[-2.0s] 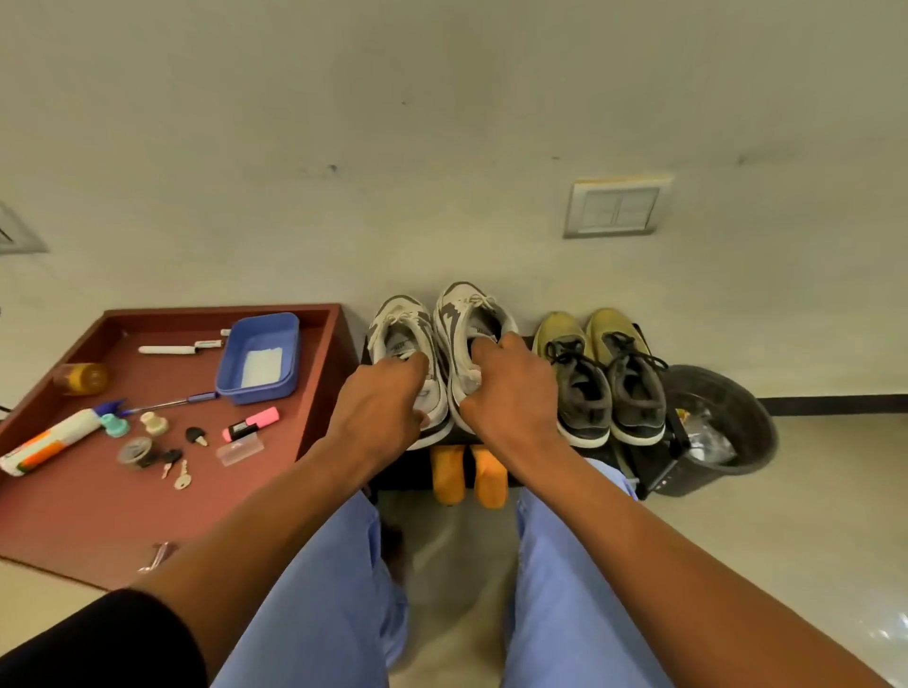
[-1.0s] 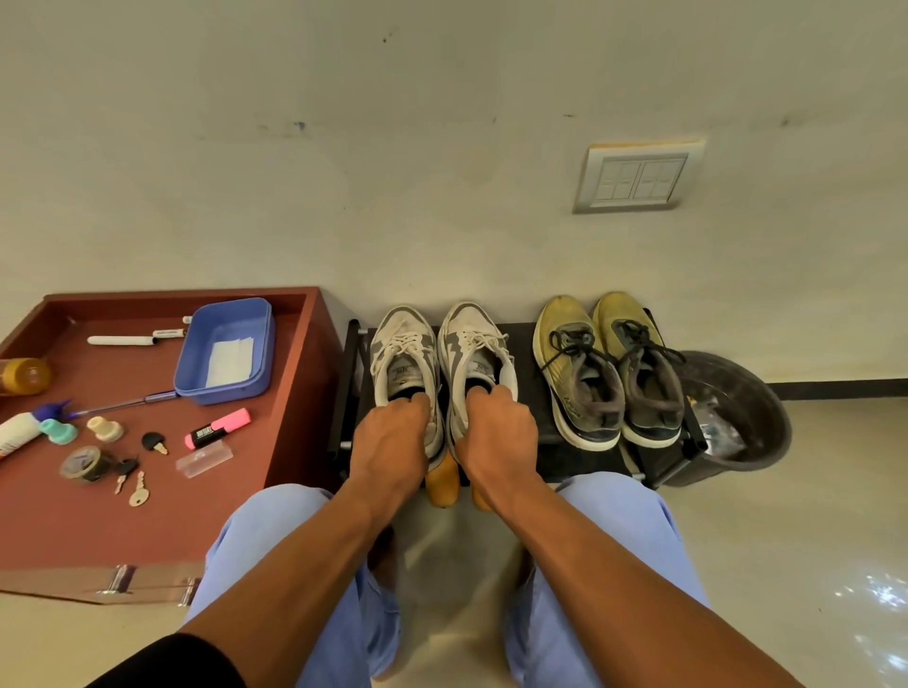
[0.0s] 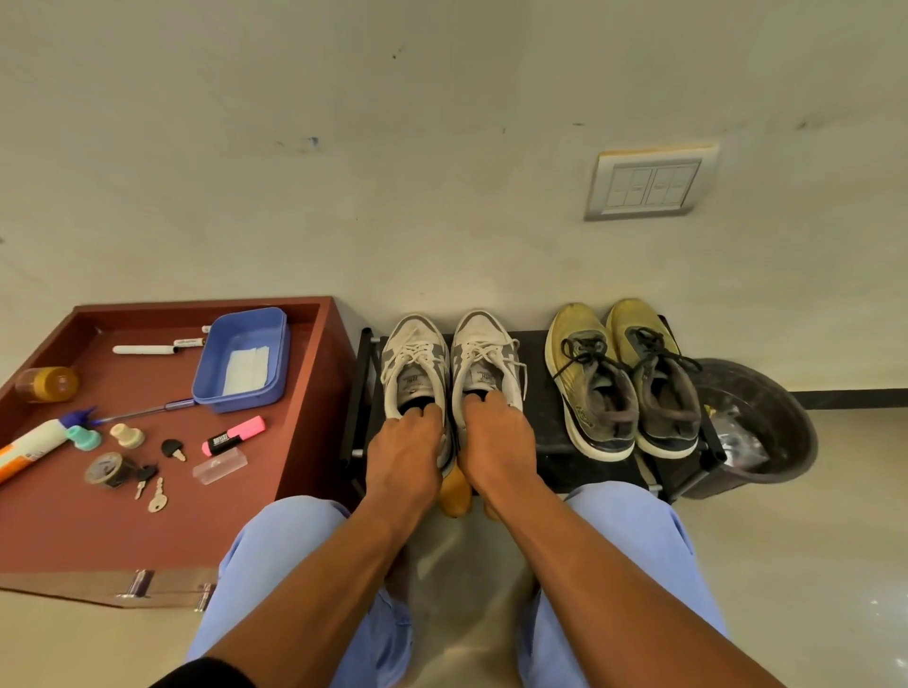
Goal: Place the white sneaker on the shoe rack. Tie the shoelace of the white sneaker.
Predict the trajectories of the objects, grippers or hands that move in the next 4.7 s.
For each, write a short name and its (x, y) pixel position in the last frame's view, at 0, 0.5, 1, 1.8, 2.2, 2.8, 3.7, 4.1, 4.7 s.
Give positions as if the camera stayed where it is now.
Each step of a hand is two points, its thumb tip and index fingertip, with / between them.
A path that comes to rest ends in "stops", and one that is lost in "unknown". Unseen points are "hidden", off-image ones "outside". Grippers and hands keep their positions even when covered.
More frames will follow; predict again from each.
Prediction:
left hand: (432, 445)/(432, 424) (462, 401)/(448, 375) (468, 346)/(472, 341) (468, 347)/(470, 347) (463, 339)/(467, 338) (463, 349)/(471, 344) (456, 357)/(460, 352) (439, 357)/(444, 354) (471, 330)/(469, 325)
right hand: (470, 423)/(470, 406) (488, 370)/(492, 369) (501, 350)/(491, 339) (492, 355)/(491, 350) (496, 350)/(492, 346) (503, 353)/(499, 344) (504, 362)/(506, 361) (522, 355)/(527, 355) (489, 339)/(491, 329)

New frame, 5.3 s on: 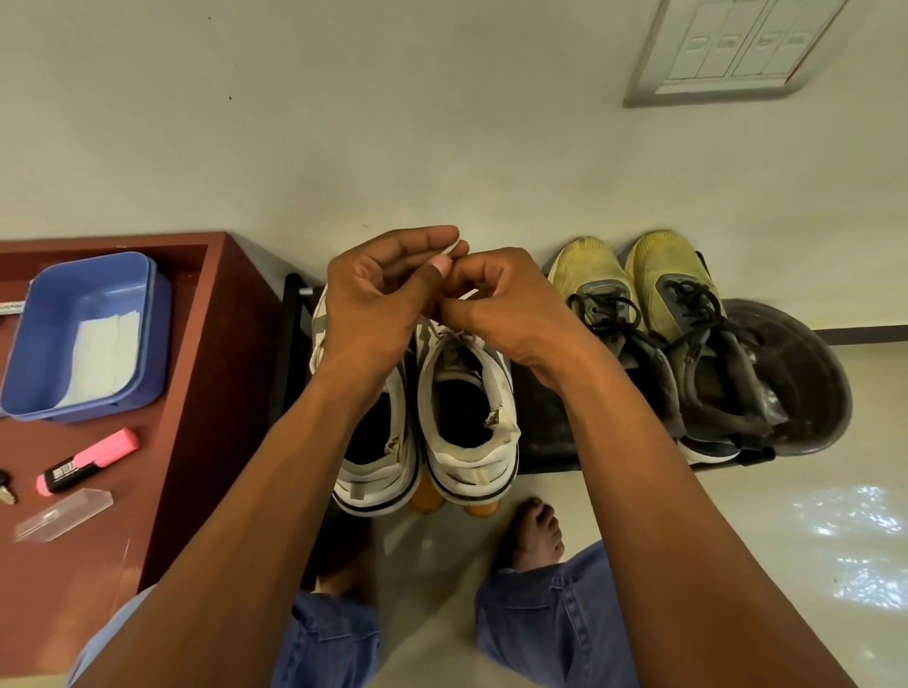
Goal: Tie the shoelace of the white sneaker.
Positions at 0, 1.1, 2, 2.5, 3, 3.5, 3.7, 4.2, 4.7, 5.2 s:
left hand: (435, 268)/(443, 239) (447, 298)/(448, 291) (436, 300)/(447, 303) (433, 300)/(444, 305) (428, 303)/(440, 309) (426, 304)/(436, 310) (418, 304)/(432, 310) (400, 330)/(400, 335) (436, 330)/(446, 314) (439, 334)/(439, 333)
right hand: (433, 307)/(432, 305) (453, 306)/(450, 293) (459, 321)/(450, 299) (443, 294)/(456, 290) (520, 266)/(518, 288) (475, 330)/(461, 301) (483, 333)/(479, 321) (528, 336)/(537, 335) (506, 340)/(495, 331) (468, 359)/(483, 342)

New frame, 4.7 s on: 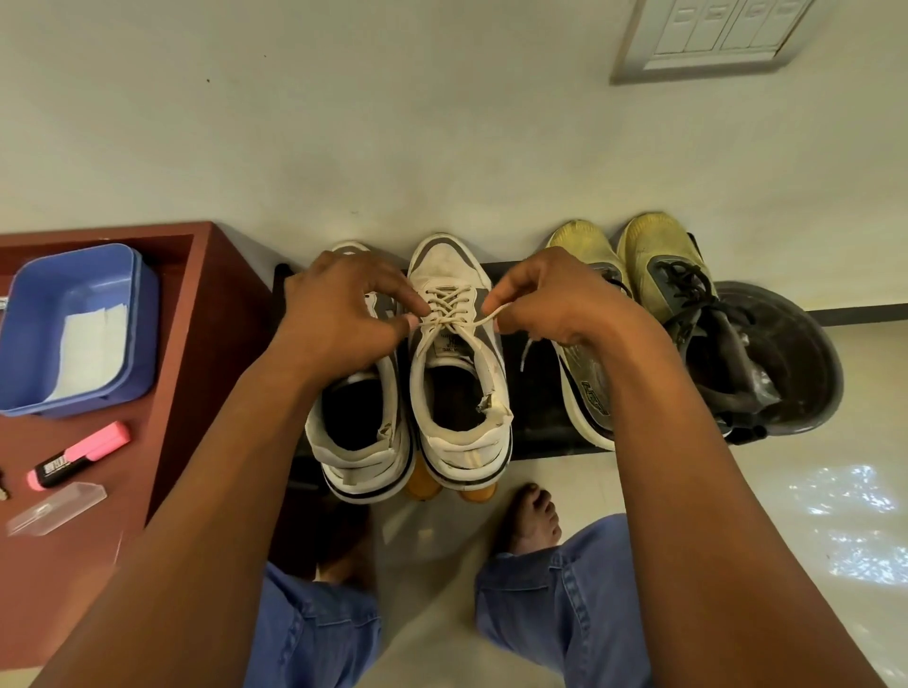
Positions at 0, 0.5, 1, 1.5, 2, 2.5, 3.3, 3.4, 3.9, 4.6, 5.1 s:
white shoelace: (448, 316) (447, 319) (445, 322) (447, 320) (445, 315) (448, 317) (446, 309) (446, 301) (449, 297) stops
left hand: (425, 314)/(434, 298) (429, 318)/(428, 317) (449, 343)/(432, 319) (434, 348)/(435, 323) (419, 328)/(436, 318) (417, 318)/(432, 319) (427, 295)/(422, 318) (423, 281)/(431, 295) (431, 262)/(430, 269) (435, 283)/(432, 267) (429, 300)/(435, 259)
right hand: (496, 324)/(485, 315) (458, 343)/(473, 326) (453, 343)/(470, 324) (464, 327)/(469, 317) (449, 323)/(469, 317) (472, 322)/(476, 325) (458, 297)/(468, 315) (457, 267)/(460, 291) (450, 251)/(455, 266) (448, 286)/(450, 272) (453, 299)/(450, 264)

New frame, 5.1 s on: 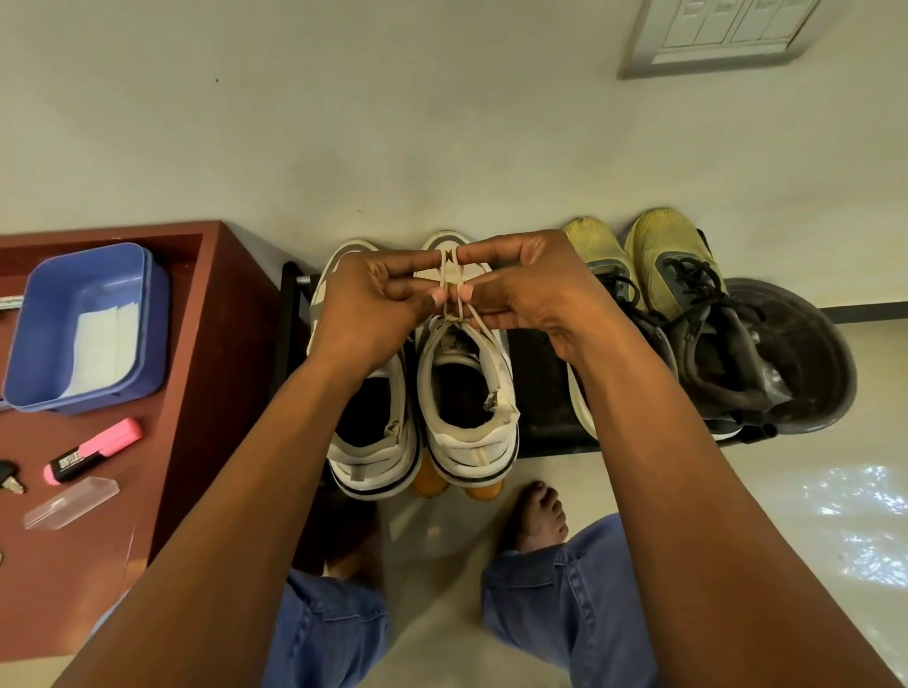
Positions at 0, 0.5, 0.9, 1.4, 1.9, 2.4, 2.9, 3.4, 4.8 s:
white shoelace: (453, 289) (451, 289) (448, 287) (448, 297) (452, 303) (450, 313) (456, 316) (457, 304) (448, 291)
left hand: (437, 298)/(442, 256) (444, 301)/(436, 250) (441, 303)/(436, 246) (433, 314)/(433, 250) (393, 314)/(411, 244) (438, 324)/(446, 306) (434, 316)/(434, 324) (441, 279)/(447, 280) (440, 302)/(432, 262)
right hand: (460, 296)/(457, 261) (456, 300)/(456, 260) (453, 298)/(456, 254) (455, 300)/(464, 271) (498, 299)/(493, 263) (466, 325)/(456, 308) (480, 321)/(486, 322) (465, 274)/(461, 274) (453, 302)/(454, 267)

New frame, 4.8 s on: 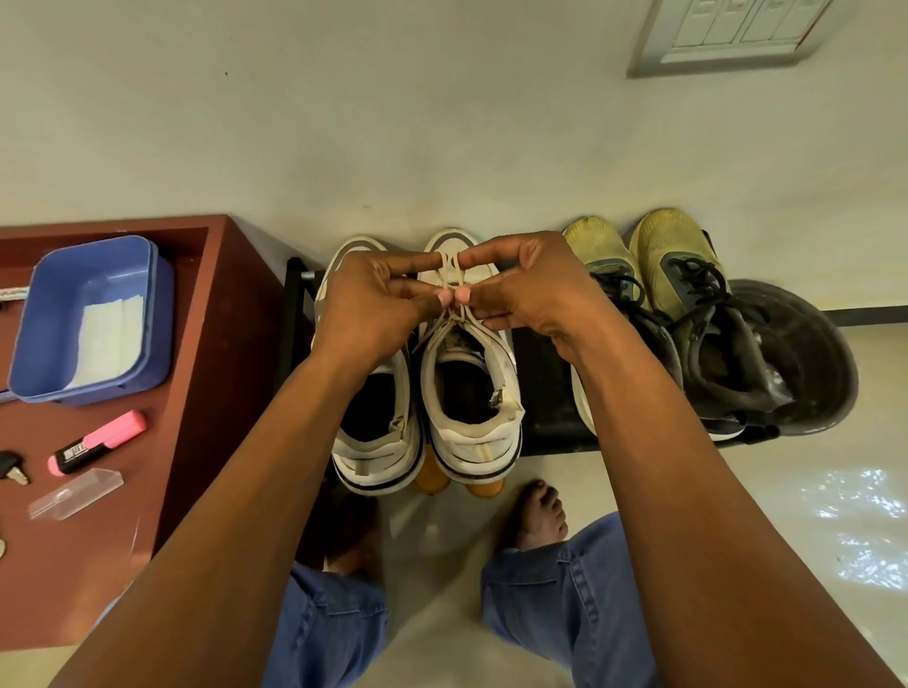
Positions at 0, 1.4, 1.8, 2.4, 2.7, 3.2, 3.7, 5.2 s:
white shoelace: (454, 288) (459, 291) (466, 287) (467, 291) (468, 291) (471, 293) (463, 290) (458, 309)
left hand: (445, 298)/(438, 258) (454, 276)/(435, 245) (458, 276)/(456, 277) (457, 312)/(455, 292) (466, 304)/(456, 301) (472, 298)/(455, 295) (460, 290)/(457, 268) (415, 300)/(415, 297)
right hand: (459, 298)/(460, 264) (460, 295)/(459, 284) (463, 297)/(464, 284) (463, 298)/(469, 281) (463, 300)/(468, 289) (469, 298)/(470, 292) (470, 296)/(468, 290) (494, 315)/(493, 304)

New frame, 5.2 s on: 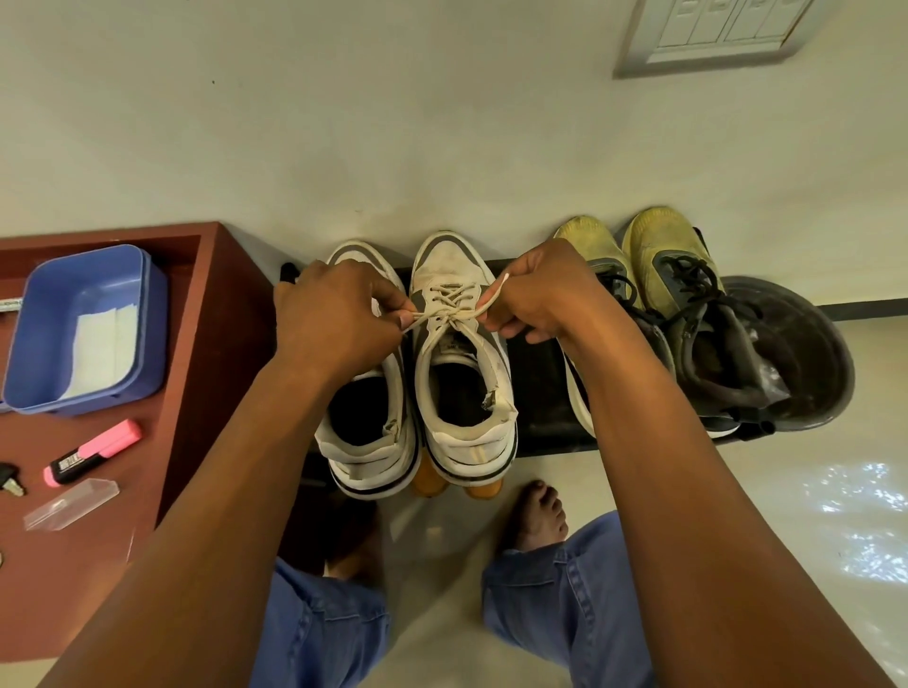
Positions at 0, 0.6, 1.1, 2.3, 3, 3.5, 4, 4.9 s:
white shoelace: (342, 314) (342, 314) (342, 314) (319, 324) (326, 323) (327, 324) (330, 324) (320, 312)
left hand: (407, 304)/(407, 301) (402, 311)/(404, 305) (338, 279)/(350, 274) (337, 339)/(330, 339) (335, 320)/(328, 329) (330, 329)/(330, 327) (316, 325)/(337, 325) (322, 297)/(332, 279)
right hand: (486, 317)/(485, 306) (491, 320)/(486, 317) (476, 267)/(445, 251) (383, 328)/(373, 323) (382, 324)/(365, 323) (387, 318)/(377, 322) (393, 306)/(384, 311) (358, 297)/(345, 287)

